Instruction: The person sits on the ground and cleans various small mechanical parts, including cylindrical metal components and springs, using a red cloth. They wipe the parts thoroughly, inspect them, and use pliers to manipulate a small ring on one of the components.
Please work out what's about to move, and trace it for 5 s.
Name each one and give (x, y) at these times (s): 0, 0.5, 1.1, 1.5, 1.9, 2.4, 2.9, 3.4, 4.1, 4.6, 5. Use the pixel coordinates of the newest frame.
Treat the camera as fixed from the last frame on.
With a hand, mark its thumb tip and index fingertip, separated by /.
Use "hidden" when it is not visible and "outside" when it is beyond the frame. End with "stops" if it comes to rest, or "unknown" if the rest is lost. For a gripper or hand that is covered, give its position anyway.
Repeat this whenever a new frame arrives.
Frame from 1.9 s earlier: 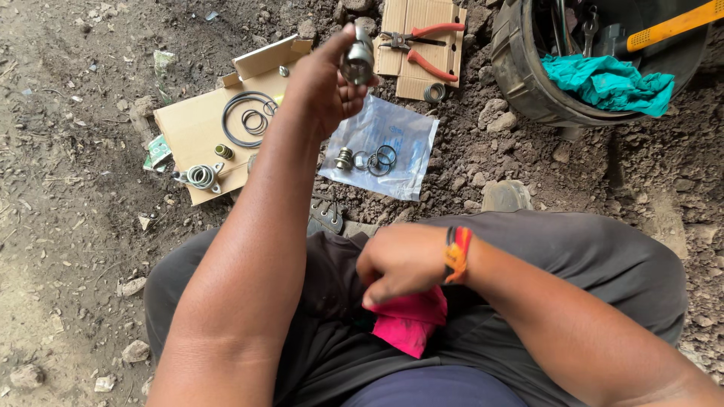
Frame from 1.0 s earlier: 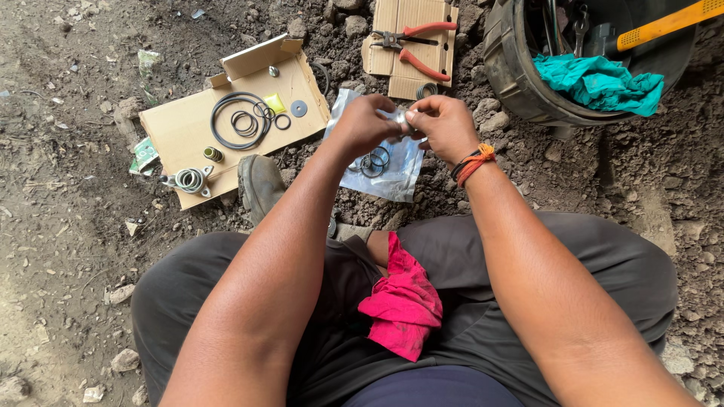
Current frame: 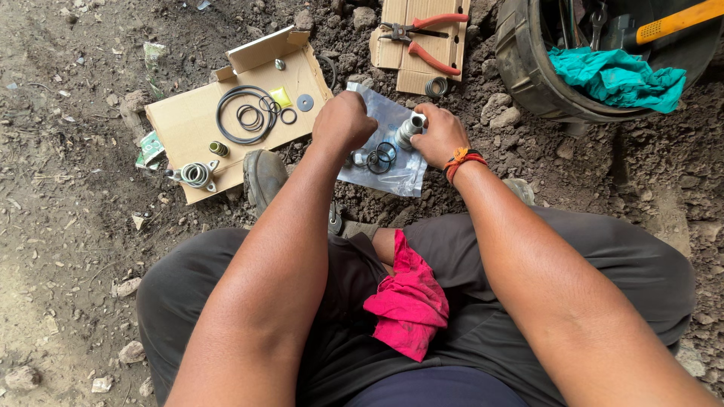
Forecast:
ribbed metal valve piston: (346, 158) (346, 158) (364, 137) (376, 122) (389, 107) (395, 93) (403, 101) (413, 93) (423, 93) (435, 86) (452, 85)
left hand: (365, 124)/(361, 116) (357, 124)/(355, 118) (345, 147)/(336, 139) (347, 142)/(338, 141) (378, 94)/(378, 112) (383, 77)/(377, 106) (394, 86)/(389, 107) (400, 77)/(401, 102) (407, 79)/(422, 103) (419, 69)/(414, 99) (437, 72)/(437, 97)
right hand: (414, 137)/(418, 111) (385, 166)/(390, 151) (375, 173)/(378, 161) (375, 168)/(377, 151) (386, 123)/(388, 95) (387, 118)/(401, 66) (420, 83)/(400, 100) (428, 71)/(420, 101) (437, 72)/(416, 98) (459, 53)/(422, 94) (472, 59)/(440, 87)

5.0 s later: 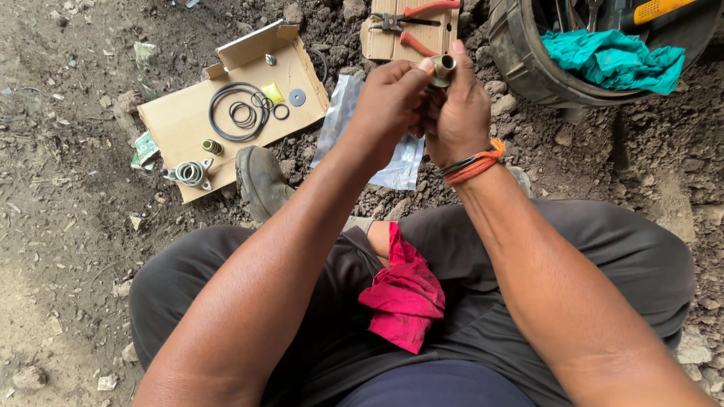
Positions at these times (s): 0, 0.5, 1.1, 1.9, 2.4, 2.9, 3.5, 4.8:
ribbed metal valve piston: (440, 75) (471, 62) (466, 61) (464, 56) (447, 58) (437, 68) (433, 70) (424, 75)
left hand: (427, 61)/(428, 87) (456, 52)/(455, 77) (455, 50)/(448, 77) (452, 62)/(444, 42) (450, 62)/(436, 70) (431, 69)/(427, 72) (428, 71)/(424, 76) (424, 70)/(416, 79)
right hand: (463, 46)/(430, 76) (500, 37)/(468, 71) (500, 36)/(456, 78) (501, 31)/(465, 68) (479, 46)/(451, 83) (466, 52)/(447, 87) (461, 57)/(440, 88) (449, 63)/(425, 93)

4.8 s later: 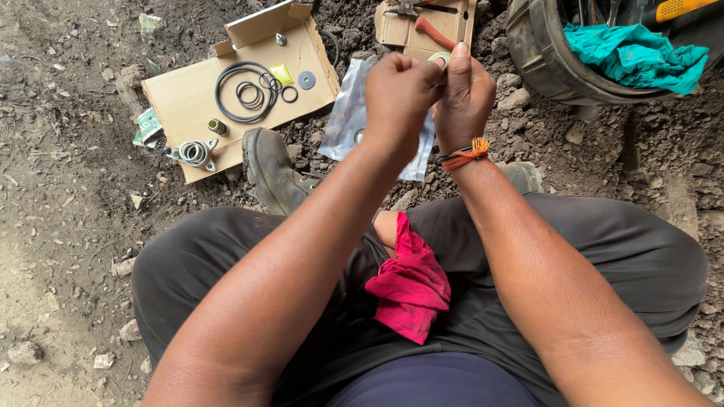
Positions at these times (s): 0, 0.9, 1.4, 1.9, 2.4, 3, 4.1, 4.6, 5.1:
ribbed metal valve piston: (439, 62) (420, 91) (421, 92) (423, 91) (420, 87) (403, 102) (393, 112) (360, 92) (355, 92)
left hand: (439, 57)/(430, 65) (424, 74)/(417, 79) (427, 71)/(417, 76) (431, 74)/(419, 76) (421, 63)/(414, 72) (405, 77)/(397, 86) (399, 90)/(396, 92) (361, 69)/(358, 73) (356, 70)/(351, 75)
right hand: (467, 50)/(439, 81) (440, 63)/(419, 94) (442, 60)/(415, 89) (442, 60)/(419, 94) (438, 60)/(412, 90) (418, 69)/(409, 120) (404, 93)/(405, 98) (413, 88)/(410, 93) (379, 100)/(382, 100)

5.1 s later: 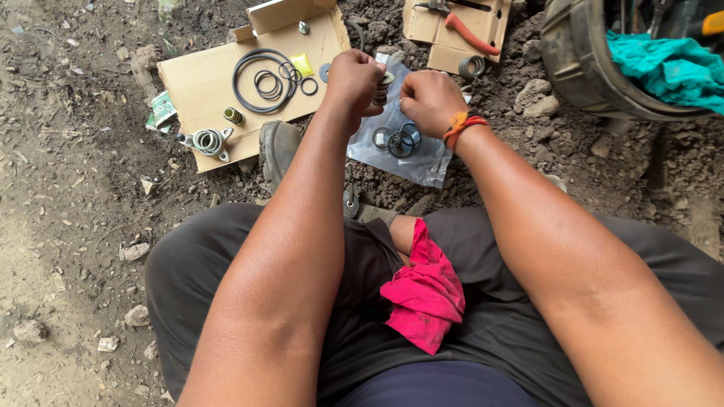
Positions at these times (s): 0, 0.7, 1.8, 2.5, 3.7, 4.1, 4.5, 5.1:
large silver cylindrical metal housing: (441, 119) (441, 119) (441, 119) (446, 74) (425, 100) (420, 99) (402, 110) (499, 22)
ribbed metal valve piston: (381, 88) (385, 91) (387, 90) (388, 92) (388, 87) (374, 55) (382, 36) (379, 61)
left hand: (385, 66)/(379, 71) (387, 68)/(380, 76) (391, 70)/(383, 77) (391, 70)/(382, 79) (392, 66)/(383, 73) (368, 41)/(363, 52) (373, 23)/(366, 30) (370, 48)/(364, 56)
right hand: (405, 98)/(408, 98) (435, 115)/(436, 115) (425, 158)/(429, 156) (471, 65)/(469, 64) (433, 109)/(432, 82) (427, 120)/(403, 72) (386, 121)/(372, 106) (485, 30)/(501, 13)

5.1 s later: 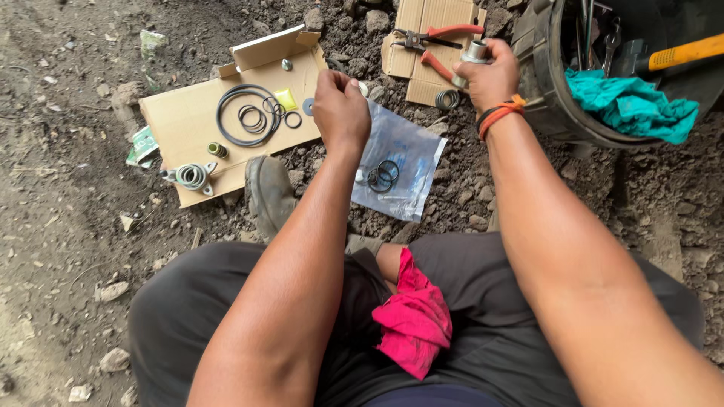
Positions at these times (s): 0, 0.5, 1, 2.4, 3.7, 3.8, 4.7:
large silver cylindrical metal housing: (472, 59) (446, 57) hidden (456, 51) stops
ribbed metal valve piston: (361, 90) (383, 100) (386, 98) (377, 118) (382, 115) (383, 115) (372, 109)
small metal sleeve: hidden hidden hidden (398, 124) (389, 151) stops
left hand: (353, 79)/(346, 86) (379, 88)/(375, 87) (384, 87)/(381, 84) (379, 114)/(383, 104) (376, 114)/(388, 99) (375, 115)/(388, 100) (373, 95)/(374, 87)
right hand: (459, 64)/(472, 49) (442, 67)/(454, 47) (430, 51)/(432, 39) (404, 123)/(393, 125) (402, 117)/(397, 118) (401, 115)/(396, 113) (398, 110)/(394, 114)

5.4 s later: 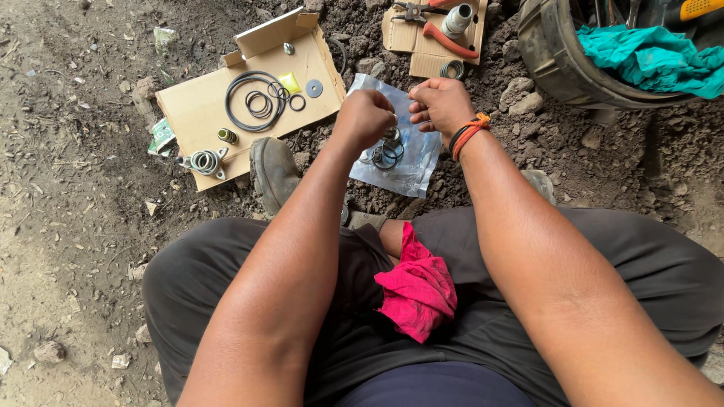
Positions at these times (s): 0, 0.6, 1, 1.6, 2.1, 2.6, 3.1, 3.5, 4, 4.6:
ribbed metal valve piston: (387, 124) (388, 161) stops
small metal sleeve: (391, 136) (391, 136) (391, 136) (391, 136) (391, 136) (391, 136) (391, 136) (390, 138) (396, 106) (382, 102)
red cloth: (417, 286) (417, 286) (417, 286) (417, 286) (423, 269) (446, 32) (362, 60) (342, 83) (356, 115) (358, 131)
left hand: (392, 121)/(389, 118) (386, 139)/(372, 139) (387, 142)/(374, 153) (410, 120)/(384, 131) (441, 317)/(437, 311) (423, 35)/(427, 9) (346, 54)/(357, 44) (317, 55)/(333, 67) (364, 78)/(363, 85) (378, 98)/(379, 95)
right hand: (413, 91)/(411, 97) (402, 108)/(404, 113) (400, 110)/(403, 113) (408, 102)/(409, 106) (413, 91)/(411, 98) (417, 42)/(400, 31) (378, 95)/(374, 88) (389, 147)/(397, 124) (388, 116)/(396, 101) (383, 109)/(381, 94)

